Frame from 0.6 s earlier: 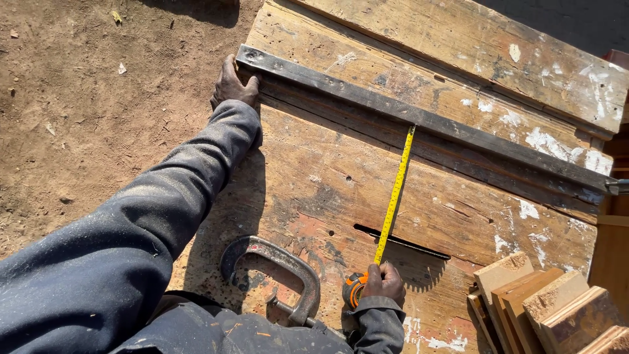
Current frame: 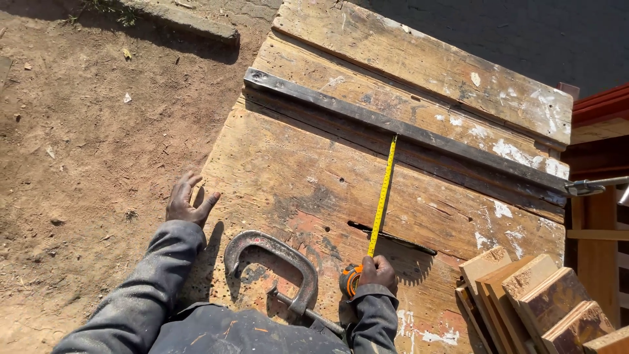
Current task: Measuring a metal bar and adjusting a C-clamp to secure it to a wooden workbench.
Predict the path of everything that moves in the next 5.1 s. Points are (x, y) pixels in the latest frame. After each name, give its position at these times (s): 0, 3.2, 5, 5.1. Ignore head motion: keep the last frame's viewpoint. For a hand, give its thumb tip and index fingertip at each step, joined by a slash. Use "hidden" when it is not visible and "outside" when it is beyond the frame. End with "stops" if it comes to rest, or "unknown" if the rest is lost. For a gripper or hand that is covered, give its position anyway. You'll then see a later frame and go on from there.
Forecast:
metal C-clamp: (289, 262) (160, 133) (208, 90) (208, 79)
left hand: (218, 195)/(203, 176) (137, 25)/(147, 56) (202, 10)/(204, 28) (209, 20)/(214, 39)
right hand: (368, 259)/(367, 273) (166, 154)/(173, 159) unknown

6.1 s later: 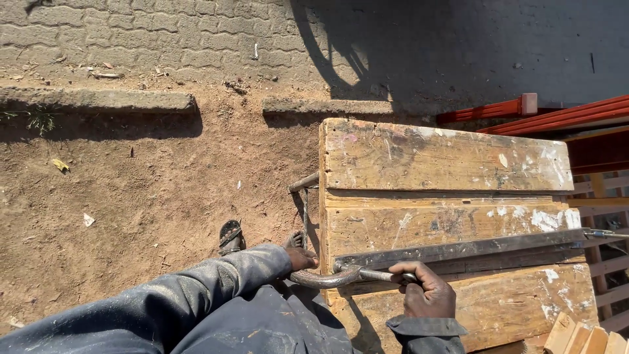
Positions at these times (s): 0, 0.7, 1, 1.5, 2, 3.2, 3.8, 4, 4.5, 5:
metal C-clamp: (330, 279) (331, 275) (332, 276) (332, 275) (335, 274) (335, 273) (340, 273) stops
left hand: (319, 264)/(320, 262) (345, 255)/(316, 254) (345, 255)/(319, 259) (344, 255)/(317, 244) (344, 255)/(322, 251) (343, 252)/(320, 241) (344, 255)/(324, 231) stops
right hand: (413, 287)/(391, 269) (411, 265)/(419, 261) (408, 275)/(426, 266) (423, 278)/(418, 267) (404, 270)/(423, 264) (393, 273)/(418, 261) (400, 279)/(396, 257) (404, 276)/(402, 250) (405, 271)/(403, 280) (402, 281)/(411, 288)

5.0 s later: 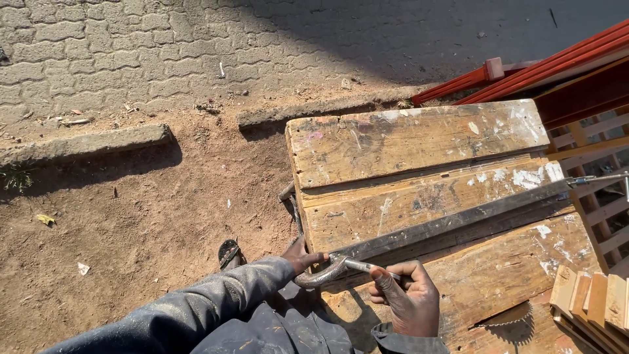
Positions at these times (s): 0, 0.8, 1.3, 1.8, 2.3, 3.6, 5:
right hand: (378, 269)/(389, 274) (381, 259)/(380, 240) (370, 261)/(374, 262) (366, 280)/(380, 266) (378, 264)/(371, 253) (373, 266)/(370, 254) (374, 256)/(361, 248)

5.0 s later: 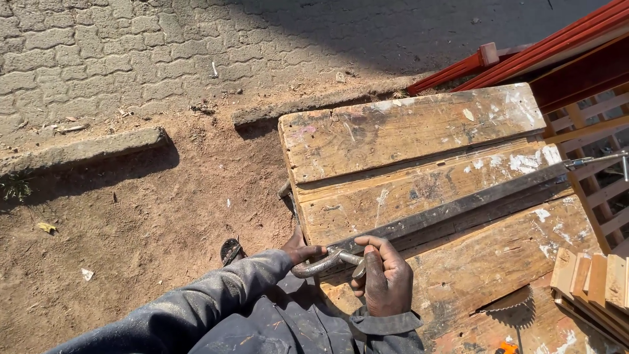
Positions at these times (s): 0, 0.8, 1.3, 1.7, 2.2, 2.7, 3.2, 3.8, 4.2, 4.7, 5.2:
orange tape measure: (506, 348) (506, 348) (506, 348) (506, 348) (506, 348) (506, 348) (510, 352) (466, 344) outside outside outside
left hand: (326, 246)/(299, 223) (328, 246)/(298, 222) (329, 247)/(298, 223) (327, 250)/(306, 226) (323, 256)/(307, 240) (304, 264)/(298, 269) (447, 345)/(442, 333) outside/(517, 352) (573, 339)/(571, 324) (486, 243)/(489, 242) (488, 237)/(488, 239)
right hand: (369, 247)/(356, 240) (362, 250)/(361, 229) (359, 272)/(360, 243) (341, 289)/(363, 259) (345, 279)/(365, 273) (498, 330)/(502, 319) outside/(546, 352) outside/(504, 346) outside outside outside

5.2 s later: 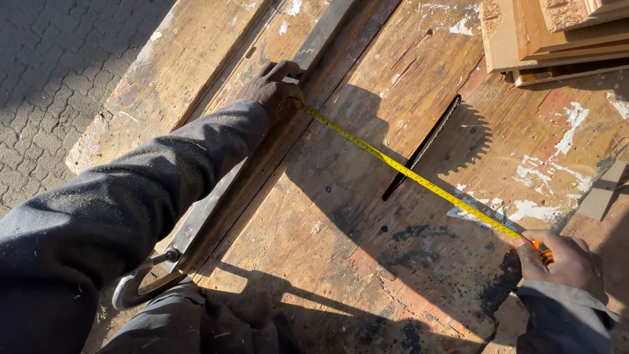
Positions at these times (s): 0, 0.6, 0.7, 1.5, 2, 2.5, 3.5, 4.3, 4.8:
orange tape measure: (538, 253) (529, 255) (529, 255) (609, 204) (592, 178) (558, 224) (171, 167) (190, 162) (190, 162)
left hand: (299, 103)/(300, 105) (290, 106)/(293, 107) (289, 105)/(293, 107) (334, 42)/(343, 45) (349, 26)/(349, 28) (338, 49)/(347, 52) (11, 353)/outside (117, 280)/(138, 273) (115, 272)/(134, 269)
right hand: (514, 246)/(527, 227) (508, 247)/(519, 232) (507, 247)/(518, 232) (579, 190)/(595, 178) (563, 173)/(573, 159) (540, 197)/(540, 195) (114, 190)/(114, 173) outside outside

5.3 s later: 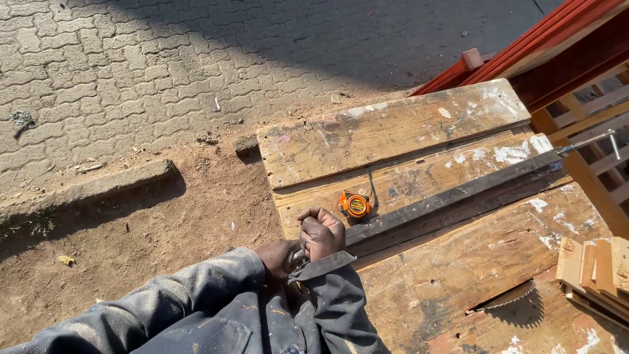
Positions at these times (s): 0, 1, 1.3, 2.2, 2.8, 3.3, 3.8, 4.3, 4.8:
left hand: (297, 268)/(300, 257) (276, 272)/(298, 252) (275, 276)/(296, 253) (272, 272)/(296, 251) (268, 275)/(287, 259) (268, 277)/(280, 261) (269, 277)/(297, 249) (272, 290)/(286, 266) (333, 251)/(315, 251)
right hand: (300, 226)/(297, 217) (302, 218)/(306, 210) (318, 218)/(326, 215) (299, 243)/(303, 239) (300, 244)/(301, 249) (298, 244)/(300, 241) (305, 238)/(311, 240) (284, 343)/(312, 323) outside

